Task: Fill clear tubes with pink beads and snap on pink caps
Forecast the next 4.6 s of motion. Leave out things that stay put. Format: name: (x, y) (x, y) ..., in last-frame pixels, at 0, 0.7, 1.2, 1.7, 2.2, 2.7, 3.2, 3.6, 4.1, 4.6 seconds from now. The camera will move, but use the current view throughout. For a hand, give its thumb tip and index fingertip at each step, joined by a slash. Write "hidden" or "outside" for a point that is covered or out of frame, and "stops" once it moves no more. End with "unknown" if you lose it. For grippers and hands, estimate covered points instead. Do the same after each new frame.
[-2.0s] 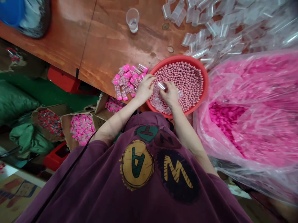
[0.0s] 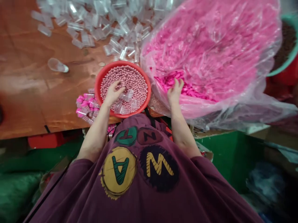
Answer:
clear plastic tube: (121, 86) (122, 93) (119, 96) (120, 93) (123, 93) (121, 97) (122, 95) (122, 96) (122, 95) (126, 97)
pink cap: hidden (137, 85) (131, 84) (127, 84) (122, 85) (120, 93) (119, 90) (119, 93) (122, 91) (124, 91)
left hand: (124, 88)/(124, 81) (118, 89)/(126, 85) (113, 84)/(122, 91) (120, 96)/(124, 86) (121, 93)/(126, 86) (119, 93)/(123, 89) (124, 91)/(125, 90) (125, 91)/(125, 92) (121, 89)/(122, 92) (125, 91)/(126, 92)
right hand: (172, 90)/(171, 80) (136, 80)/(136, 79) (132, 83)/(134, 75) (126, 85)/(126, 76) (121, 87)/(121, 82) (122, 93)/(119, 93) (120, 91)/(117, 89) (120, 94)/(118, 94) (128, 92)/(129, 84) (122, 104)/(120, 87)

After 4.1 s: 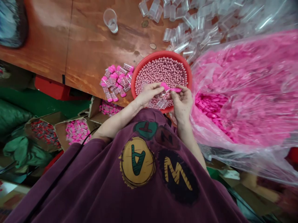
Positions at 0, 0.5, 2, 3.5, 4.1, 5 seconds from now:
clear plastic tube: hidden hidden (165, 86) (162, 93) (158, 92) (158, 95)
pink cap: hidden hidden hidden (172, 87) (165, 87) (159, 88)
left hand: (167, 85)/(165, 88) (169, 89)/(168, 90) (149, 80)/(152, 80) (165, 85)/(168, 87) (157, 89)/(160, 90) (164, 89)/(164, 90)
right hand: (171, 91)/(174, 83) (154, 97)/(163, 81) (160, 85)/(161, 78) (171, 89)/(168, 84) (166, 89)/(163, 85) (164, 97)/(158, 89)

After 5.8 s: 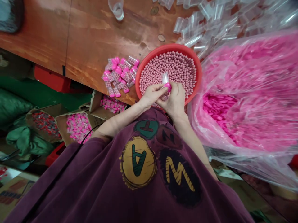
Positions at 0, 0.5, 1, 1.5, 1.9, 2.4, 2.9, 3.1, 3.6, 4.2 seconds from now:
clear plastic tube: (165, 94) (150, 89) hidden hidden hidden hidden hidden hidden hidden hidden
pink cap: (168, 86) (149, 82) hidden hidden hidden hidden hidden hidden hidden hidden
clear plastic tube: hidden hidden (164, 78) (161, 71) (166, 74) (174, 80) (169, 88) (165, 89) (164, 88) (167, 89)
pink cap: hidden hidden hidden hidden hidden (218, 108) (187, 82) (174, 83) (174, 81) (172, 84)
left hand: (170, 86)/(169, 88) (151, 80)/(150, 83) (163, 77)/(162, 74) (161, 74)/(163, 68) (173, 79)/(174, 79) (181, 85)/(179, 81) (174, 80)/(176, 84) (172, 81)/(170, 87) (167, 82)/(171, 84) (174, 81)/(175, 83)
right hand: (156, 96)/(163, 85) (146, 94)/(149, 84) (161, 82)/(164, 79) (154, 99)/(155, 93) (207, 106)/(205, 103) (216, 104)/(215, 103) (184, 84)/(183, 78) (174, 85)/(170, 79) (173, 84)/(172, 78) (174, 88)/(169, 81)

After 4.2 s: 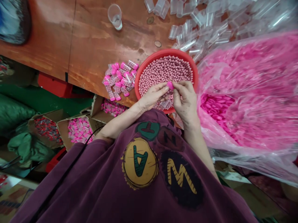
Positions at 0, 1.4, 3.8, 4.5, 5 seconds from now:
clear plastic tube: hidden hidden (172, 94) (159, 94) (159, 92)
left hand: (171, 83)/(173, 85) (128, 68)/(124, 67) (174, 89)/(180, 89) (162, 87)/(163, 90) (161, 88)/(163, 91)
right hand: (172, 90)/(166, 83) (165, 88)/(164, 83) unknown

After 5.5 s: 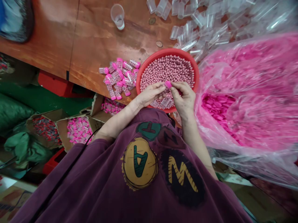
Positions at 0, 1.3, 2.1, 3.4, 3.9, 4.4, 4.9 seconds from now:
clear plastic tube: hidden hidden (161, 83) (165, 95) (164, 92) (162, 91) (161, 92)
pink cap: hidden hidden hidden (200, 92) (169, 83) (168, 86) (166, 85)
left hand: (167, 85)/(169, 84) (167, 86)/(167, 88) (164, 86)/(164, 82) (170, 89)/(172, 89) (168, 89)/(169, 88) (163, 89)/(165, 87) (161, 88)/(165, 86)
right hand: (169, 87)/(167, 84) (151, 95)/(160, 85) (159, 86)/(158, 82) (193, 94)/(189, 91) (168, 88)/(169, 86) (169, 89)/(167, 90) (167, 88)/(166, 88)

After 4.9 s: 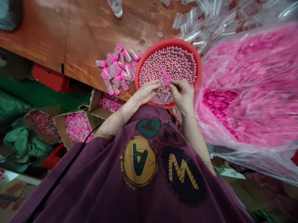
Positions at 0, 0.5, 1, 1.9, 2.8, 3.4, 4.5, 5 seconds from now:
clear plastic tube: (161, 87) (162, 85) (165, 86) (171, 90) (170, 96) (171, 92) (168, 96) (163, 95)
pink cap: (167, 79) (166, 78) (167, 75) (172, 82) (176, 90) (173, 85) (169, 89) (165, 87)
left hand: (162, 83)/(166, 80) (165, 82)/(167, 79) (168, 79)/(169, 75) (169, 81)/(172, 78) (172, 86)/(173, 91) (172, 87)/(174, 85) (167, 87)/(170, 86) (166, 87)/(168, 83)
right hand: (167, 83)/(166, 83) (168, 82)/(167, 81) (167, 85)/(163, 81) (156, 94)/(167, 75) (155, 102)/(173, 83) (160, 93)/(170, 78) (160, 94)/(164, 84) (153, 97)/(160, 86)

